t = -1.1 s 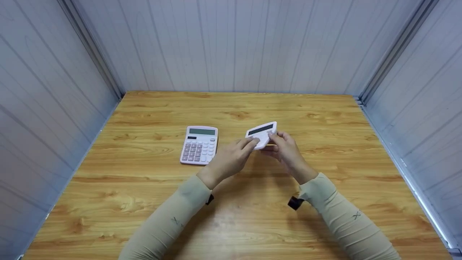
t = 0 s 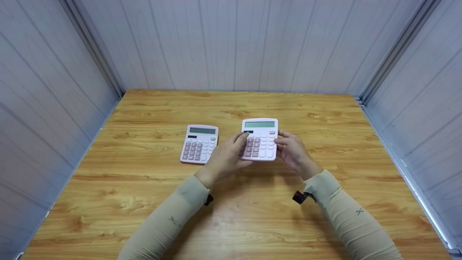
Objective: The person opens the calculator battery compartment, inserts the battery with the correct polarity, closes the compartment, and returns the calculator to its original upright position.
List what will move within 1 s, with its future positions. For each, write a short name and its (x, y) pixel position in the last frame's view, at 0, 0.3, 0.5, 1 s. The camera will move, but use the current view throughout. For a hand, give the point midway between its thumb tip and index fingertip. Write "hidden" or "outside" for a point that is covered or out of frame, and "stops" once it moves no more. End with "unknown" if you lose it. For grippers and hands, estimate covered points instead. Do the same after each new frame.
left hand: (249, 146) (246, 147) (245, 150) (245, 156)

